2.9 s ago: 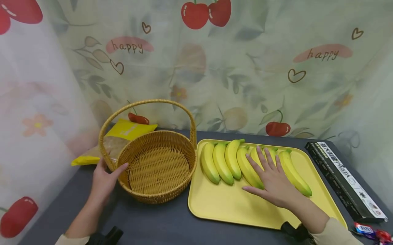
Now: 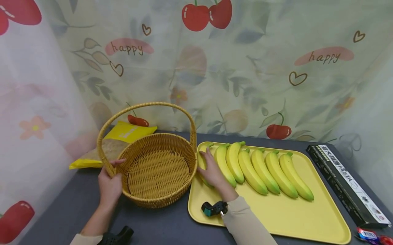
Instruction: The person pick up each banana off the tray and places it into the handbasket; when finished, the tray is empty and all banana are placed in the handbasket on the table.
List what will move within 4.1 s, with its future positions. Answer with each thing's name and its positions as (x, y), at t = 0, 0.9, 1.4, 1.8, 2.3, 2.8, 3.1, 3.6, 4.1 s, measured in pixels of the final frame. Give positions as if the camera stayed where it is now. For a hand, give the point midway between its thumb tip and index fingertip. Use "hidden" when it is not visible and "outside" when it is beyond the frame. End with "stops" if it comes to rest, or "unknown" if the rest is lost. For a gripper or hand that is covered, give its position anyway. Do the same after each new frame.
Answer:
yellow banana: (203, 164) (203, 163) (208, 155) (214, 156) (206, 165) (182, 165) (169, 162) (159, 158) (145, 165)
right hand: (198, 158) (197, 158) (206, 152) (212, 156) (206, 169) (185, 169) (172, 167) (159, 159) (144, 164)

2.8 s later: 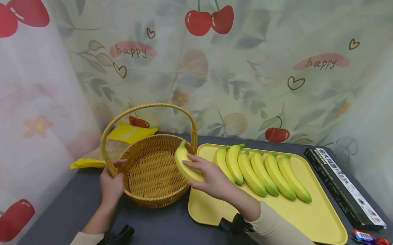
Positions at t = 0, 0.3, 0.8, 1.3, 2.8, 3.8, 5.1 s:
yellow banana: (184, 164) (171, 162) (160, 157) (146, 165) (133, 181) stops
right hand: (186, 169) (173, 167) (161, 159) (145, 164) (135, 172) (140, 169) (178, 165)

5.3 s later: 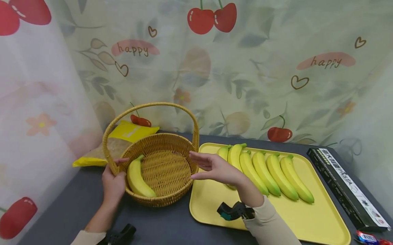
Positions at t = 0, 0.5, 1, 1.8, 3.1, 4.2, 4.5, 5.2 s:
yellow banana: (222, 157) (222, 157) (222, 157) (218, 166) (216, 163) (224, 154) (225, 154) hidden
right hand: (191, 162) (210, 153) (214, 154) (211, 163) (212, 163) (220, 154) (219, 156) (215, 168)

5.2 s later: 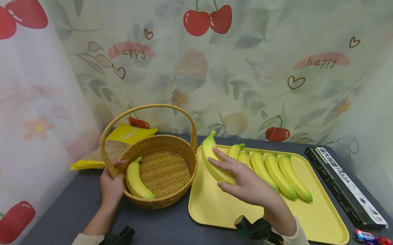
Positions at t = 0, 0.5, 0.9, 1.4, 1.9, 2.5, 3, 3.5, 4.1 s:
yellow banana: (211, 159) (208, 162) (199, 164) (185, 160) (169, 157) (156, 155) (148, 165) (147, 172) (147, 177)
right hand: (212, 169) (210, 173) (203, 174) (189, 170) (172, 163) (157, 157) (147, 166) (143, 171) (146, 171)

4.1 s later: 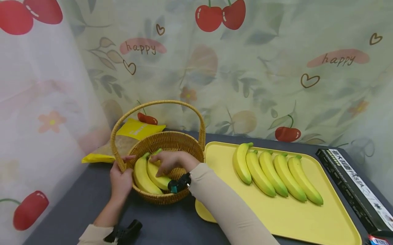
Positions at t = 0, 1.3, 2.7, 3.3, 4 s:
right hand: (154, 166) (164, 168) (163, 162) (190, 156) (223, 148)

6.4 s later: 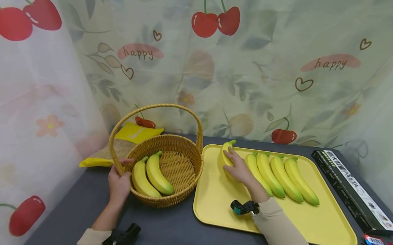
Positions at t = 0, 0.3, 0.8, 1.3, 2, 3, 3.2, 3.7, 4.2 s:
yellow banana: (226, 159) (224, 156) (218, 169) (204, 181) (174, 164) (162, 169) stops
right hand: (224, 156) (223, 157) (218, 169) (208, 179) (178, 165) (163, 166) (162, 168) (164, 167) (171, 166)

